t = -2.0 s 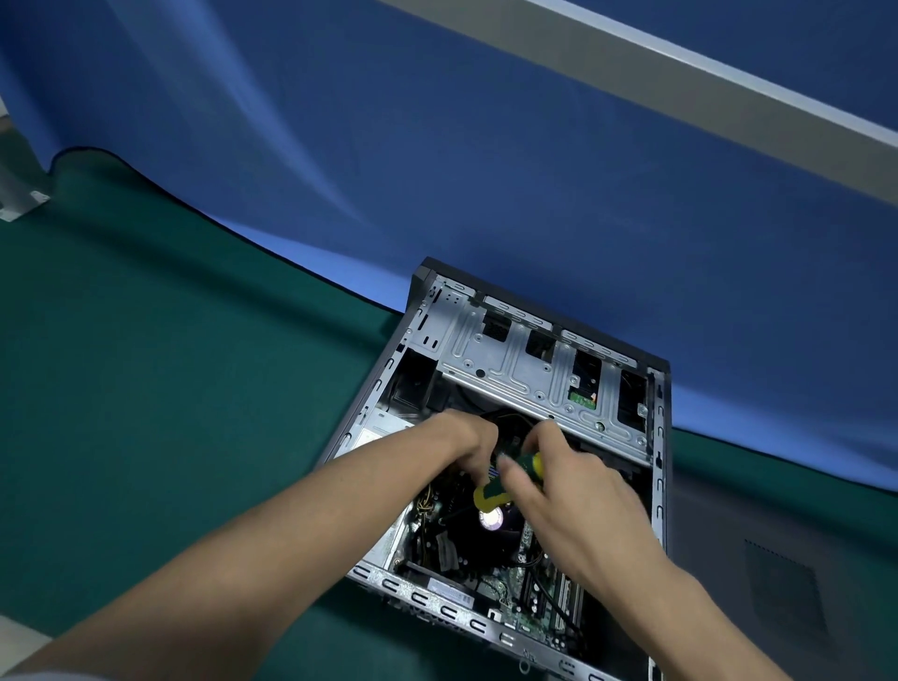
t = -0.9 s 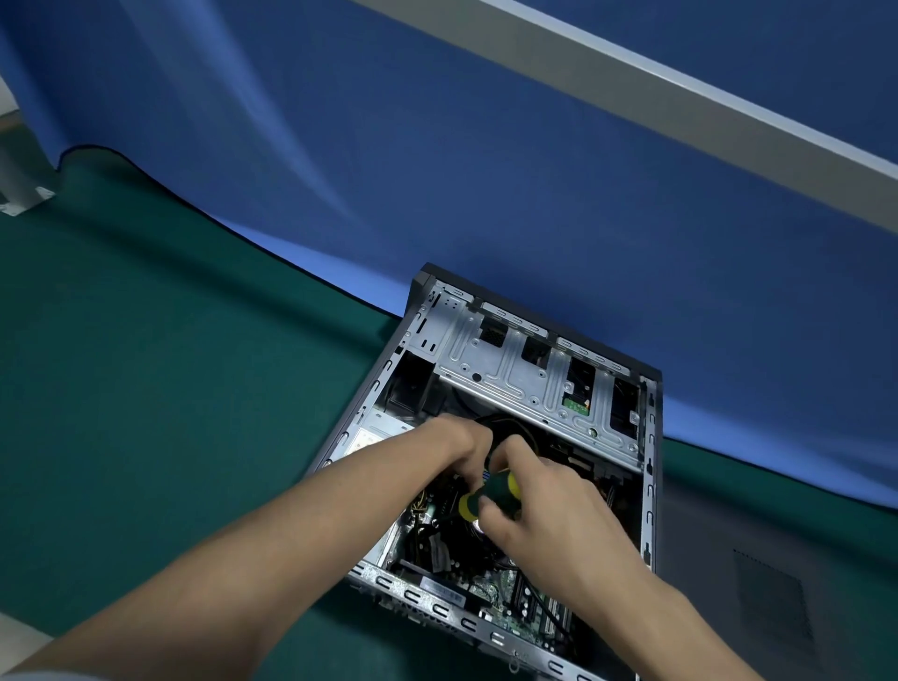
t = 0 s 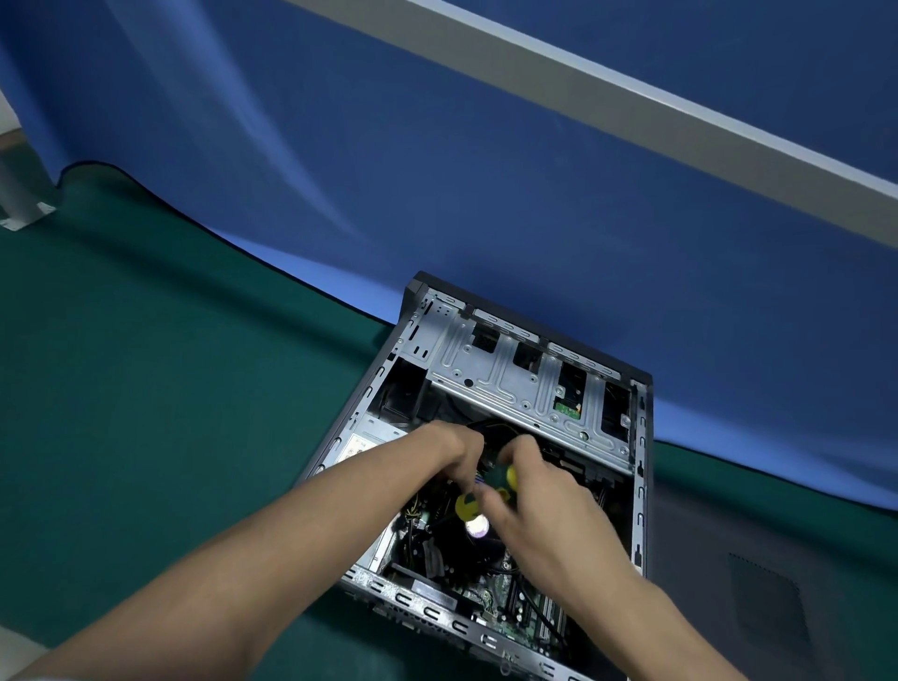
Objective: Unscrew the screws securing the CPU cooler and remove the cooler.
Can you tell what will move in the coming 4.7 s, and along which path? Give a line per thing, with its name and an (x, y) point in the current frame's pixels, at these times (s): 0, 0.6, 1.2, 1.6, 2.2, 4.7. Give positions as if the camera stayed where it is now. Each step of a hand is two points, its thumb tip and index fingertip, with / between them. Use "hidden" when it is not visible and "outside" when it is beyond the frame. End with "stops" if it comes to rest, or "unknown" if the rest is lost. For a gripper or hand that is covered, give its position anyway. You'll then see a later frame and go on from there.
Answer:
right hand: (467, 473)/(496, 467) (466, 469)/(502, 465) (477, 462)/(508, 456) (463, 491)/(478, 478) (470, 479)/(480, 468) (439, 471)/(477, 475)

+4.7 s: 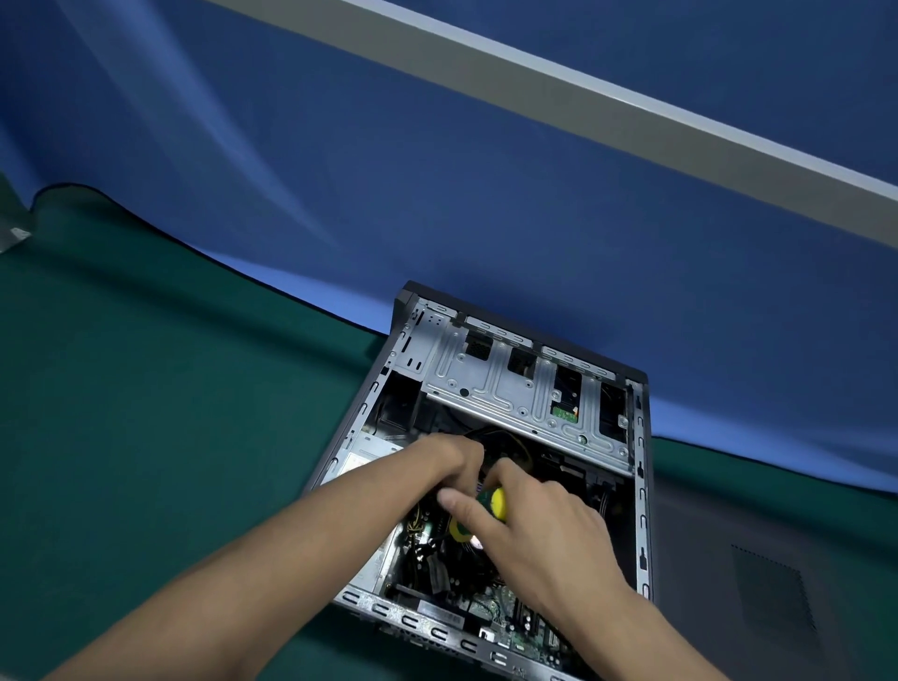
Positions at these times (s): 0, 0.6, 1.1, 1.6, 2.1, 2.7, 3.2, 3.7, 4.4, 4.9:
green and yellow screwdriver: (473, 520) (467, 518) (463, 524) (481, 518) (548, 554) (692, 566) (607, 623) (602, 629) stops
right hand: (439, 492)/(477, 491) (448, 491)/(482, 473) (446, 506)/(456, 484) (479, 506)/(488, 474) (550, 560)/(585, 549) (693, 586)/(691, 601) (602, 613)/(622, 639) (669, 567)/(677, 602) (505, 499)/(503, 472) (497, 505)/(498, 487)

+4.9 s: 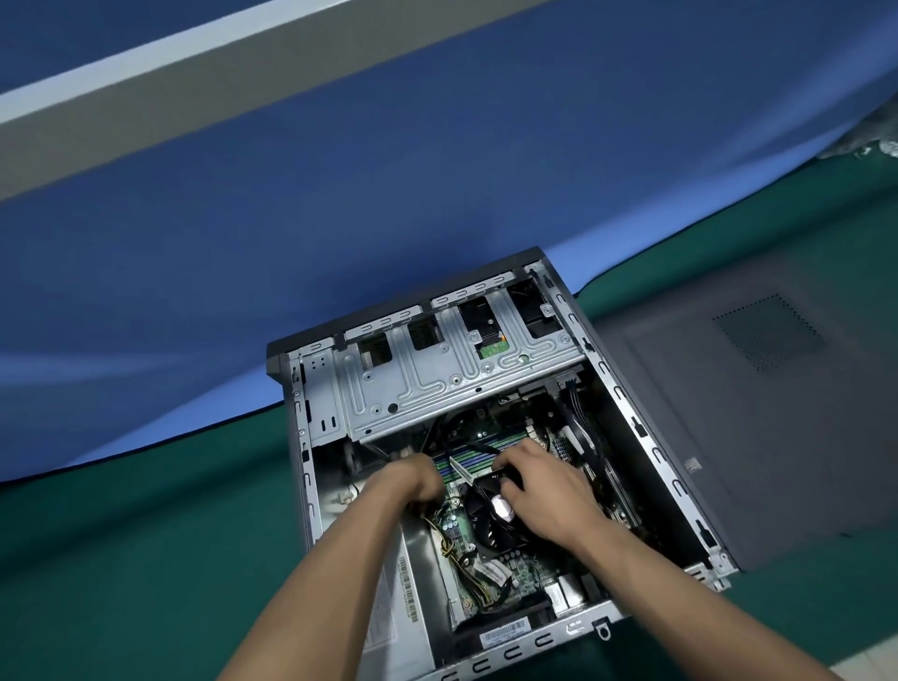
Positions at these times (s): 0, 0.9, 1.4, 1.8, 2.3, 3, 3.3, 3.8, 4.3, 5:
black CPU cooler with fan: (501, 508) (501, 508) (501, 508) (510, 503) (489, 490) (664, 358) (761, 351) (701, 364) (680, 365) (692, 361)
left hand: (429, 488)/(427, 494) (449, 475)/(441, 490) (492, 496)/(463, 474) (518, 550)/(501, 451) (498, 537)/(495, 429) (673, 404)/(665, 293) (657, 351)/(648, 353) (662, 399)/(679, 407) (659, 392)/(680, 394) (533, 377)/(545, 392)
right hand: (497, 472)/(489, 452) (475, 492)/(485, 454) (548, 455)/(543, 447) (555, 471)/(544, 454) (551, 464)/(532, 436) (680, 405)/(678, 314) (774, 391)/(786, 312) (730, 388)/(713, 326) (703, 392)/(679, 318) (598, 364)/(580, 333)

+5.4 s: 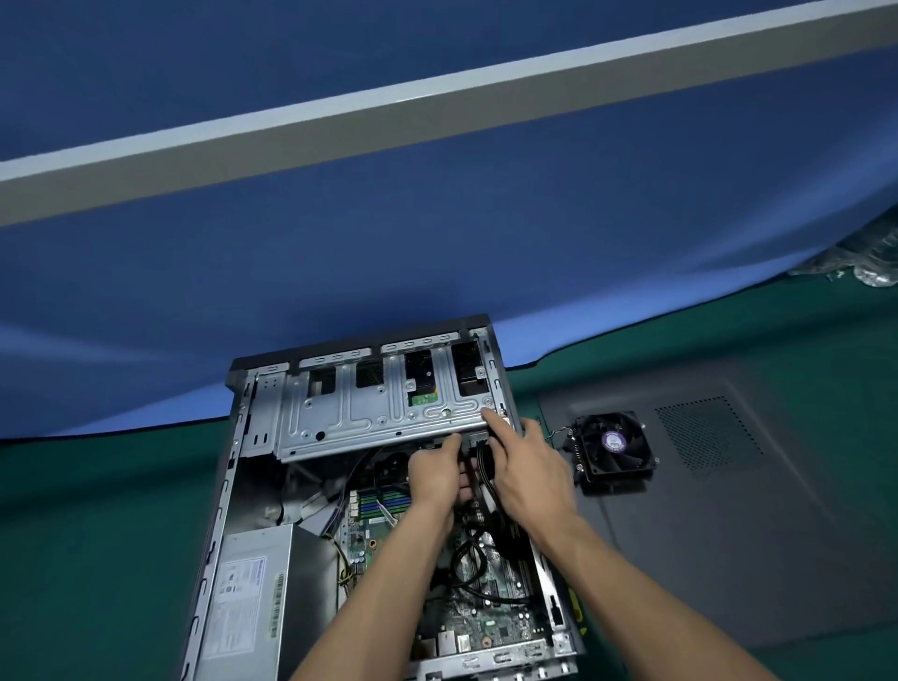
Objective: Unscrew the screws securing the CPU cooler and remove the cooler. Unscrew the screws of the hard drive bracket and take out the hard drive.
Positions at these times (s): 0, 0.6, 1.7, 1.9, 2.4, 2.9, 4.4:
green and yellow screwdriver: (575, 604) hidden hidden hidden (560, 554) (576, 511) (413, 348)
left hand: (457, 436)/(470, 452) (461, 456)/(475, 450) (413, 467)/(423, 476) (417, 464)/(424, 469) (439, 425)/(460, 458) (439, 426)/(465, 466) (415, 396)/(408, 431)
right hand: (495, 432)/(483, 399) (496, 430)/(483, 401) (454, 446)/(454, 453) (495, 435)/(490, 443) (554, 537)/(551, 535) (561, 506)/(571, 508) (446, 323)/(458, 330)

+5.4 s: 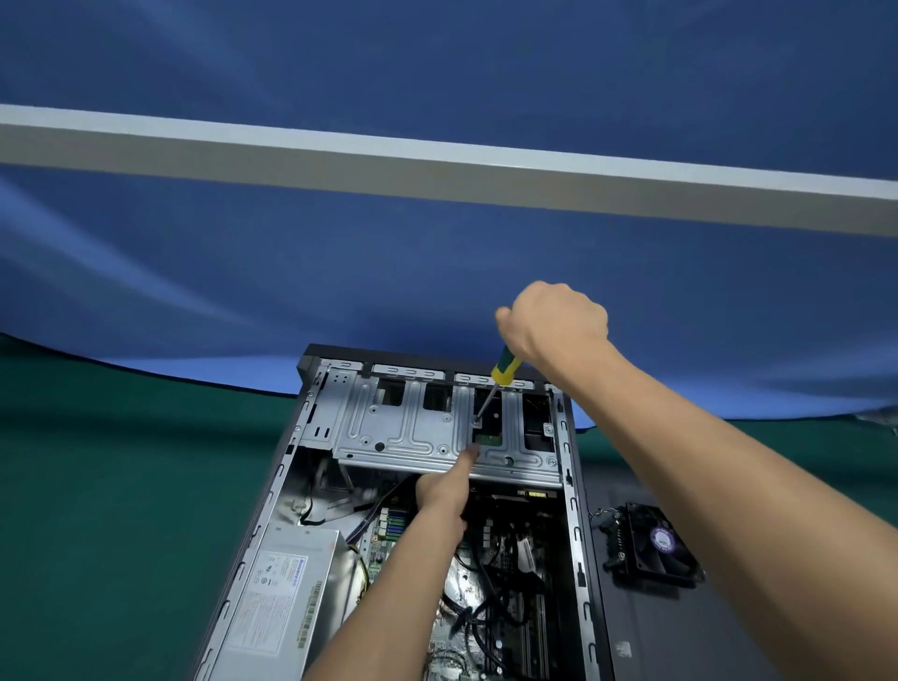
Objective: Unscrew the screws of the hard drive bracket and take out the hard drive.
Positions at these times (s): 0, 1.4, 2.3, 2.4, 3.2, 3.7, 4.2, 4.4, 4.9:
green and yellow screwdriver: (505, 369) (497, 366) (493, 373) (495, 373) (503, 367) (492, 365) (495, 366) (515, 356) (540, 427)
left hand: (478, 440)/(459, 475) (474, 421)/(477, 402) (468, 420)/(476, 410) (468, 420)/(476, 409) (479, 418)/(476, 406) (474, 415)/(476, 404) (479, 414)/(476, 406) (479, 406)/(478, 406) (466, 401)/(466, 400)
right hand: (522, 311)/(532, 331) (484, 317)/(505, 320) (487, 343)/(498, 324) (486, 321)/(507, 324) (493, 315)/(515, 301) (474, 305)/(497, 313) (492, 333)/(494, 319) (523, 318)/(525, 320) (562, 438)/(558, 434)

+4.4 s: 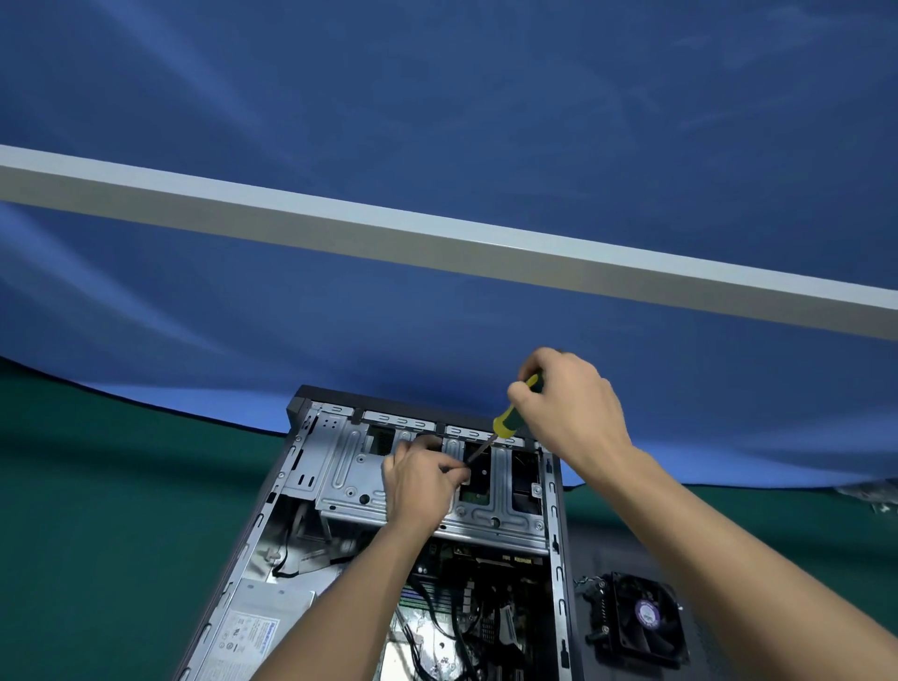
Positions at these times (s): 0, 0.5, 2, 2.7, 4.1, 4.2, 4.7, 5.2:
green and yellow screwdriver: (509, 420) (530, 491) (644, 680) (555, 606) (618, 504) (614, 501) (610, 499) (601, 498)
left hand: (469, 462)/(467, 461) (456, 456)/(456, 455) (582, 602)/(586, 648) (554, 593)/(564, 638) (520, 529)/(508, 500) stops
right hand: (520, 382)/(521, 385) (552, 506)/(547, 500) (605, 659)/(607, 668) (546, 605)/(546, 616) (636, 466)/(659, 478) (630, 465)/(653, 474) (624, 461)/(648, 472) (615, 458)/(639, 467)

